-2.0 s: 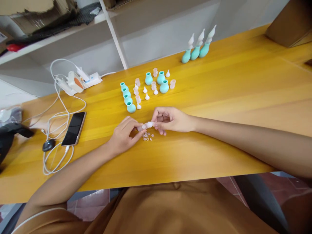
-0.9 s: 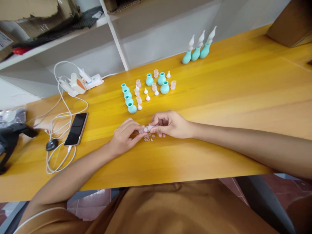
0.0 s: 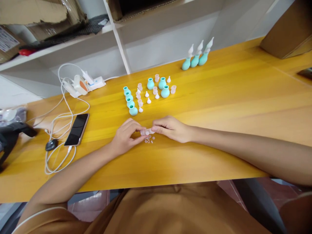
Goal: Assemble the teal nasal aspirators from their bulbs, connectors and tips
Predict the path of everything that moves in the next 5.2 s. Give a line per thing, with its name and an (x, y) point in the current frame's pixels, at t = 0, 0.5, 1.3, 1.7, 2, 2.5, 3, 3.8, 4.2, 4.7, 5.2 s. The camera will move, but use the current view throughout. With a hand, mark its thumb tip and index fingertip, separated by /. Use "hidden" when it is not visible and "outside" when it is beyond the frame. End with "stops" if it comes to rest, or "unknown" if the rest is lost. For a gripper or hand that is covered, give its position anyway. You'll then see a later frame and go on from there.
teal bulb: (133, 111) (133, 111) (133, 111) (137, 122) (137, 126) (136, 129) (139, 134) (139, 135) (139, 135) (139, 138) (139, 140)
clear connector: (144, 133) (150, 114) (150, 116) (150, 117) (149, 121) (147, 128) (148, 133) (148, 134) (148, 135) (148, 136) (149, 139)
white pointed tip: (151, 131) (158, 114) (158, 115) (157, 117) (157, 119) (154, 129) (155, 134) (155, 134) (155, 135) (156, 137) (156, 139)
left hand: (148, 136)/(145, 131) (131, 121)/(134, 114) (133, 122)/(137, 110) (140, 126)/(135, 128) (140, 129)/(140, 123) (143, 132)/(143, 126) (148, 138)/(145, 132) (148, 139)/(144, 134) (149, 140)/(144, 134) (150, 142)/(145, 136) (151, 144)/(146, 138)
right hand: (151, 128)/(162, 132) (158, 107)/(168, 119) (158, 108)/(168, 118) (157, 109)/(168, 120) (156, 112)/(166, 123) (153, 135)/(160, 133) (153, 140)/(159, 135) (153, 141)/(159, 135) (153, 142)/(160, 136) (153, 144)/(161, 139) (153, 148)/(161, 143)

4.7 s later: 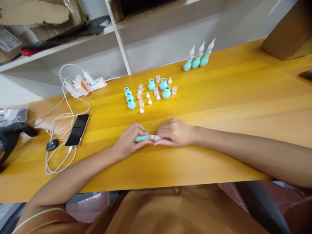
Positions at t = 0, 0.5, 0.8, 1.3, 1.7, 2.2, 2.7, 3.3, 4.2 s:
teal bulb: (140, 138) (140, 141) (139, 139) (177, 93) (181, 65) (178, 67) stops
clear connector: (149, 137) (150, 140) (150, 136) (186, 80) (185, 54) (180, 58) stops
white pointed tip: (156, 138) (157, 140) (156, 135) (192, 72) (187, 48) (181, 53) stops
white pointed tip: (141, 110) (141, 110) (141, 110) (141, 110) (141, 110) (141, 110) (141, 110) (141, 110) (152, 117)
left hand: (151, 143)/(146, 137) (151, 145)/(147, 139) (152, 144)/(146, 136) (138, 130)/(143, 125) (144, 136)/(149, 138) (145, 135)/(148, 138) (145, 135)/(149, 138) (142, 134)/(147, 136) (153, 146)/(156, 137)
right hand: (154, 145)/(162, 140) (154, 149)/(162, 144) (156, 140)/(166, 140) (190, 58)/(200, 77) (182, 41)/(201, 47) (179, 45)/(192, 44) (182, 37)/(198, 41) (167, 113)/(162, 111) (159, 119)/(150, 120)

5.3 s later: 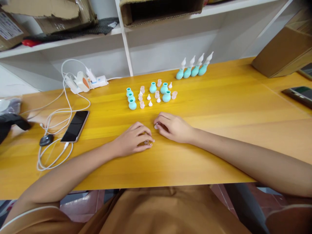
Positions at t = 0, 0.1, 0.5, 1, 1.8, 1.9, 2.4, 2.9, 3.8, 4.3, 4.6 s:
white pointed tip: (156, 127) (156, 127) (156, 127) (155, 127) (149, 138) (149, 140) (149, 143) (149, 144) (156, 125) stops
left hand: (150, 147)/(152, 141) (150, 146)/(152, 143) (151, 145)/(150, 146) (149, 138)/(146, 137) (150, 146)/(145, 141) (150, 148)/(145, 141) (151, 152)/(147, 142) (151, 152)/(147, 146) (145, 135)/(147, 135) (140, 137)/(147, 135) (144, 138)/(148, 137)
right hand: (158, 126)/(156, 126) (158, 127)/(156, 127) (158, 128)/(156, 127) (157, 125)/(156, 126) (152, 138)/(153, 137) (152, 140)/(153, 139) (154, 142)/(153, 142) (154, 143)/(152, 143) (165, 119)/(158, 121) (178, 99)/(176, 88) (172, 101)/(171, 97)

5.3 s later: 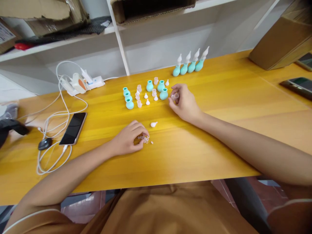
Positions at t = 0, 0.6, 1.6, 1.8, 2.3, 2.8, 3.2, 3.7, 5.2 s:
clear connector: (175, 97) (158, 125) (151, 136) (151, 136) (152, 138) (153, 138) (152, 139) (153, 139) (142, 133)
left hand: (143, 140)/(148, 138) (143, 141)/(145, 141) (147, 137)/(147, 137) (147, 138)/(147, 137) (148, 139)/(147, 138) (149, 139)/(146, 138) (149, 141)/(146, 140) (149, 141)/(146, 139) (143, 135)/(142, 131)
right hand: (169, 100)/(171, 90) (156, 128)/(156, 127) (149, 146)/(150, 138) (148, 146)/(150, 138) (149, 147)/(151, 139) (149, 148)/(151, 139) (150, 149)/(152, 140) (150, 150)/(152, 141) (161, 124)/(155, 118)

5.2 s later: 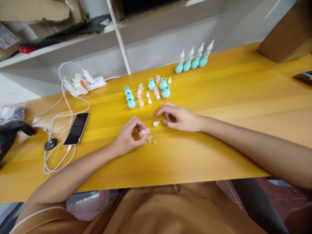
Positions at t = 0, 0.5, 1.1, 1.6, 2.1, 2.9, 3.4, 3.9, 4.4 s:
white pointed tip: (156, 124) (154, 130) (153, 131) (153, 136) (154, 139) (153, 136) (172, 91) (166, 94) (162, 106)
clear connector: (144, 133) (145, 133) (144, 133) (145, 137) (146, 140) (146, 139) (165, 90) (161, 94) (154, 105)
teal bulb: (166, 93) (166, 93) (166, 93) (166, 93) (166, 93) (166, 93) (166, 93) (167, 92) (155, 117)
left hand: (146, 134)/(144, 130) (150, 136)/(146, 131) (149, 136)/(146, 131) (150, 141)/(146, 138) (152, 144)/(149, 141) (153, 144)/(150, 136) (150, 136)/(146, 124) (146, 132)/(146, 123) (147, 133)/(145, 121)
right hand: (163, 123)/(158, 117) (155, 133)/(154, 130) (154, 135)/(154, 131) (156, 141)/(159, 141) (159, 143)/(158, 141) (154, 137)/(160, 141) (175, 89)/(176, 103) (169, 95)/(171, 102) (165, 106)/(164, 118)

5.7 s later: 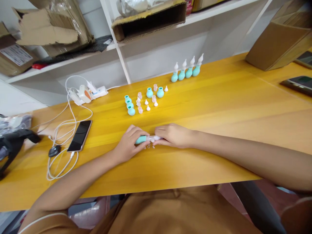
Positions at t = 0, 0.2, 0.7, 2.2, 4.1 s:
white pointed tip: (156, 138) (156, 138) (155, 139) (151, 136) (172, 67)
clear connector: (150, 138) (149, 138) (149, 140) (146, 137) (171, 72)
teal bulb: (141, 140) (140, 139) (141, 141) (140, 140) (170, 81)
left hand: (149, 142)/(148, 137) (149, 143)/(146, 135) (151, 147)/(148, 139) (148, 141)/(143, 138) (142, 132)/(143, 129)
right hand: (154, 146)/(158, 140) (154, 145)/(158, 141) (153, 143)/(156, 145) (150, 135)/(159, 143) (169, 64)/(178, 63)

